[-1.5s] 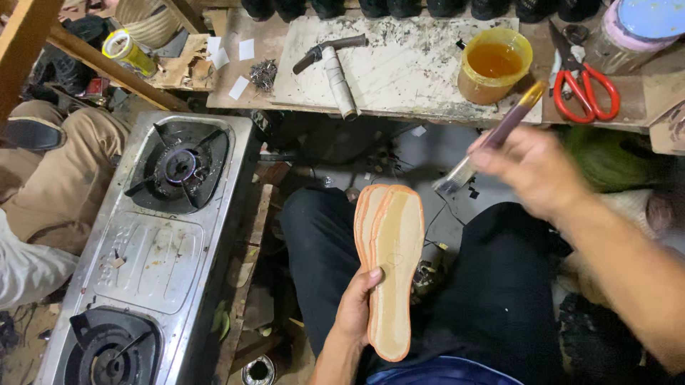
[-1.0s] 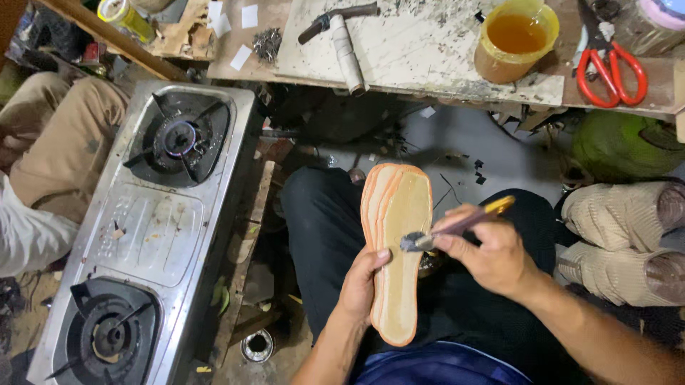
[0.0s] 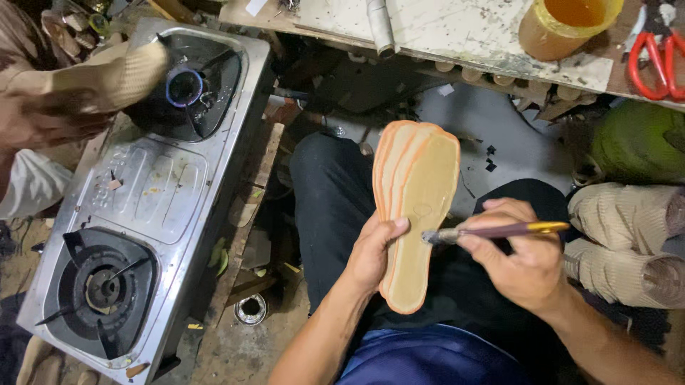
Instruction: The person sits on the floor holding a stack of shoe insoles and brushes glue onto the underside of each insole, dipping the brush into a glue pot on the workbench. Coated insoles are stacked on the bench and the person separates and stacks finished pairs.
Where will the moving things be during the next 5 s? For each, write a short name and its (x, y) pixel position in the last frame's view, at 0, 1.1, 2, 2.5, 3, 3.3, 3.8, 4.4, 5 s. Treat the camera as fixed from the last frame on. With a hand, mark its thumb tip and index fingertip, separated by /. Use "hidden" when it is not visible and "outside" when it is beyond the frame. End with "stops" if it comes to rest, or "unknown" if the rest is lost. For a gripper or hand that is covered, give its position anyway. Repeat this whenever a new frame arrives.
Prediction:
glue brush with purple and yellow handle: (495, 230) (459, 265) (555, 202) (519, 232) (458, 248) (458, 228) (469, 160) (450, 118) (435, 87)
stack of tan orange-edged insoles: (412, 212) (405, 193) (420, 235) (413, 238) (355, 191) (355, 184) (302, 143) (397, 112) (398, 115)
tan orange-edged insole: (422, 218) (416, 200) (430, 244) (421, 248) (388, 198) (393, 185) (412, 139) (416, 57) hidden
left hand: (401, 223)/(416, 199) (402, 199)/(404, 172) (406, 253)/(423, 223) (398, 251)/(415, 225) (379, 214)/(372, 184) (384, 201)/(373, 173) (330, 167)/(331, 154) (378, 164)/(376, 126) (352, 148)/(355, 121)
right hand: (462, 242)/(469, 230) (441, 270)/(441, 254) (513, 193)/(530, 186) (485, 228)/(497, 216) (450, 264)/(454, 228) (439, 254)/(448, 209) (453, 178)/(460, 144) (422, 62)/(429, 38) (412, 37)/(414, 16)

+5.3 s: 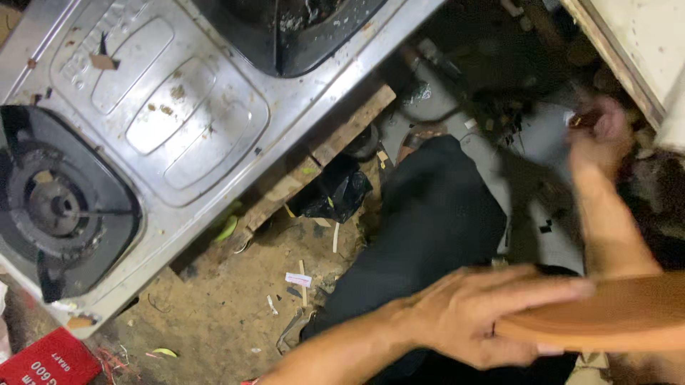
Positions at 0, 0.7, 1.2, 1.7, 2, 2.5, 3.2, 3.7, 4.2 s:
glue brush with purple and yellow handle: (580, 121) outside outside outside outside outside outside outside outside
stack of tan orange-edged insoles: (599, 318) (448, 252) (444, 337) (466, 369) outside (472, 344) (439, 344) (432, 355) (459, 373)
tan orange-edged insole: hidden (459, 260) (447, 344) (469, 375) outside (474, 349) (443, 350) (435, 362) (461, 382)
left hand: (537, 351)/(562, 287) (459, 301)/(461, 262) (442, 364)/(455, 326) outside/(476, 356) outside/(485, 374) (450, 336)/(482, 350) (433, 353)/(460, 324) (428, 366)/(452, 332) outside/(476, 349)
right hand: (574, 126)/(595, 98) outside outside outside outside outside outside outside outside

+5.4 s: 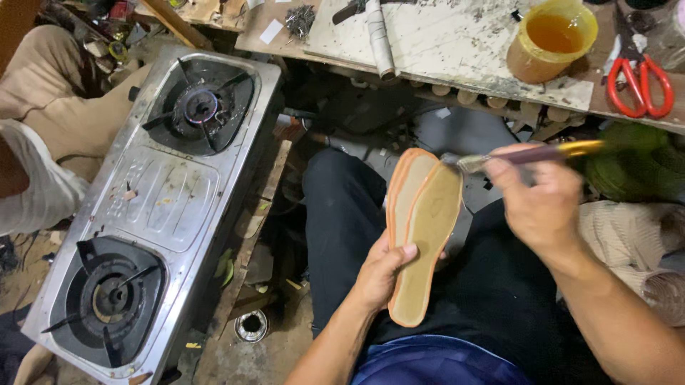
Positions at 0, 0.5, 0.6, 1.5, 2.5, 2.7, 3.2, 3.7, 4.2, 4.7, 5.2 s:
glue brush with purple and yellow handle: (519, 156) (426, 271) (423, 297) (443, 213) hidden hidden (398, 94) (483, 149) outside (590, 16) (580, 64)
stack of tan orange-edged insoles: (420, 233) (399, 217) (388, 213) (328, 183) (333, 172) (369, 195) (331, 147) (316, 171) (372, 229) (379, 237) (396, 237)
tan orange-edged insole: (427, 240) (406, 222) (395, 216) (378, 190) hidden hidden hidden hidden hidden hidden hidden
tan orange-edged insole: hidden hidden hidden (332, 184) (340, 168) (376, 190) (337, 143) (323, 171) (379, 233) (386, 242) (401, 241)
left hand: (413, 249)/(425, 216) (383, 216)/(406, 203) (374, 210)/(397, 194) (343, 193)/(334, 168) (342, 185)/(345, 167) (370, 195)/(368, 183) (331, 161)/(338, 147) (327, 186)/(334, 171) (382, 235)/(387, 222) (381, 239)/(390, 223) (397, 247)/(403, 219)
right hand: (495, 163)/(496, 159) (413, 284)/(411, 265) (419, 304)/(411, 287) (431, 242)/(433, 201) (385, 71)/(390, 52) (381, 55)/(384, 40) (395, 91)/(393, 87) (474, 154)/(470, 153) (590, 9)/(602, 8) (574, 25)/(585, 22) (562, 79)/(558, 71)

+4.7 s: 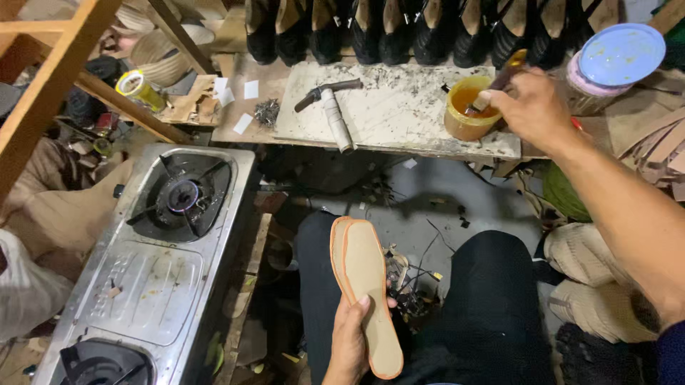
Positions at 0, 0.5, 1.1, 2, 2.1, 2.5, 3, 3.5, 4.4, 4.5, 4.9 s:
glue brush with purple and yellow handle: (498, 83) (500, 121) (433, 206) (406, 327) (414, 345) (499, 167) (504, 75) (476, 164) (417, 307) (420, 318) (421, 339)
stack of tan orange-edged insoles: (364, 294) (378, 292) (388, 290) (366, 274) (361, 274) (336, 273) (357, 292) (378, 292) (372, 270) (368, 269) (357, 259)
tan orange-edged insole: (370, 297) (384, 295) (393, 294) (370, 276) (366, 276) (343, 275) (363, 298) (384, 297) (381, 278) (379, 275) (368, 263)
left hand: (365, 296)/(372, 278) (380, 302)/(383, 272) (391, 302)/(392, 267) (349, 272)/(380, 262) (342, 268)/(375, 257) (319, 275)/(350, 260) (342, 294)/(357, 268) (362, 292)/(381, 267) (360, 273)/(371, 250) (357, 265)/(376, 251) (346, 254)/(367, 244)
right hand: (487, 91)/(496, 88) (489, 133)/(485, 127) (406, 222)/(406, 212) (398, 343)/(389, 326) (407, 352)/(394, 339) (480, 178)/(486, 178) (491, 90)/(504, 87) (463, 187)/(461, 181) (412, 325)/(408, 313) (419, 331)/(413, 318) (413, 356)/(406, 340)

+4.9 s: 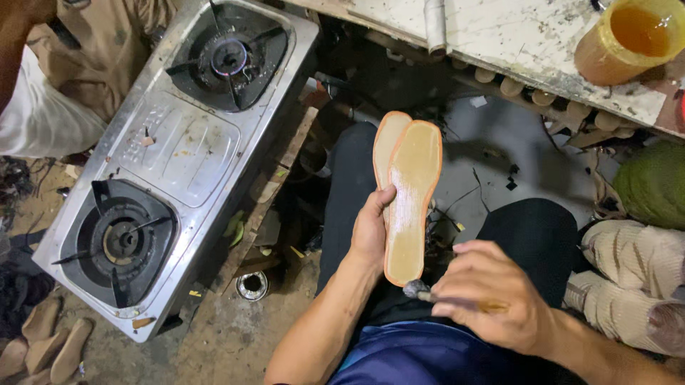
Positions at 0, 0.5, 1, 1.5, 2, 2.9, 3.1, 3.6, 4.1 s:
glue brush with purple and yellow handle: (455, 299) (571, 191) (483, 229) (465, 229) (492, 203) hidden hidden (414, 95) (547, 145)
stack of tan orange-edged insoles: (400, 195) (428, 219) (428, 224) (362, 174) (337, 142) (370, 144) (393, 136) (358, 122) (344, 155)
tan orange-edged insole: (411, 202) (437, 236) (436, 239) (398, 185) (436, 161) hidden hidden hidden hidden
left hand: (391, 186)/(416, 182) (416, 233)/(436, 205) (421, 237)/(441, 209) (384, 194)/(368, 154) (350, 163)/(355, 144) (362, 167)/(376, 155) (374, 172)/(385, 162) (354, 155)/(365, 146) (352, 166)/(344, 133)
right hand: (439, 311)/(439, 295) (522, 186)/(534, 180) (459, 233)/(467, 217) (459, 253)/(463, 213) (483, 228)/(491, 183) (398, 33)/(404, 7) (387, 17)/outside (411, 86)/(408, 70) (538, 147)/(529, 147)

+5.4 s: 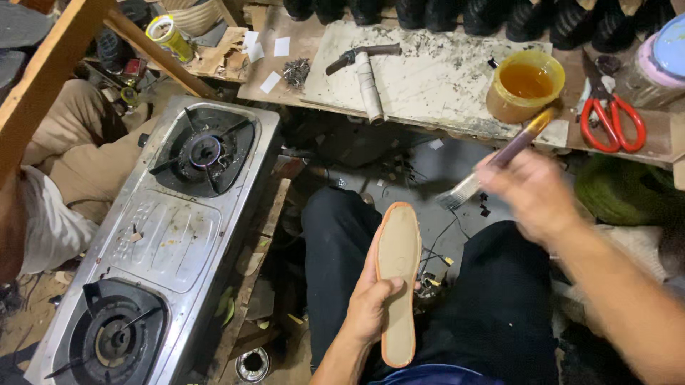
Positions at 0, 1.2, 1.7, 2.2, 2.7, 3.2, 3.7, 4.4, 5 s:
glue brush with purple and yellow handle: (500, 158) (424, 326) (468, 267) (559, 56) (537, 121) (437, 242) (417, 280) (430, 266) (441, 260)
stack of tan orange-edged insoles: (398, 280) (375, 268) (340, 264) (353, 287) (375, 283) (380, 282) (378, 273) (373, 249) (381, 260)
left hand: (398, 286)/(393, 219) (351, 249)/(365, 220) (313, 248)/(336, 221) (328, 266)/(345, 233) (350, 260)/(376, 226) (359, 260)/(376, 220) (357, 249)/(376, 213) (354, 242)/(367, 213) (367, 262)/(375, 220)
right hand: (486, 173)/(485, 167) (410, 337)/(406, 317) (453, 278)/(450, 267) (545, 74)/(555, 70) (514, 143)/(513, 135) (423, 259)/(423, 249) (414, 288)/(409, 278) (408, 283)/(405, 267) (417, 267)/(419, 255)

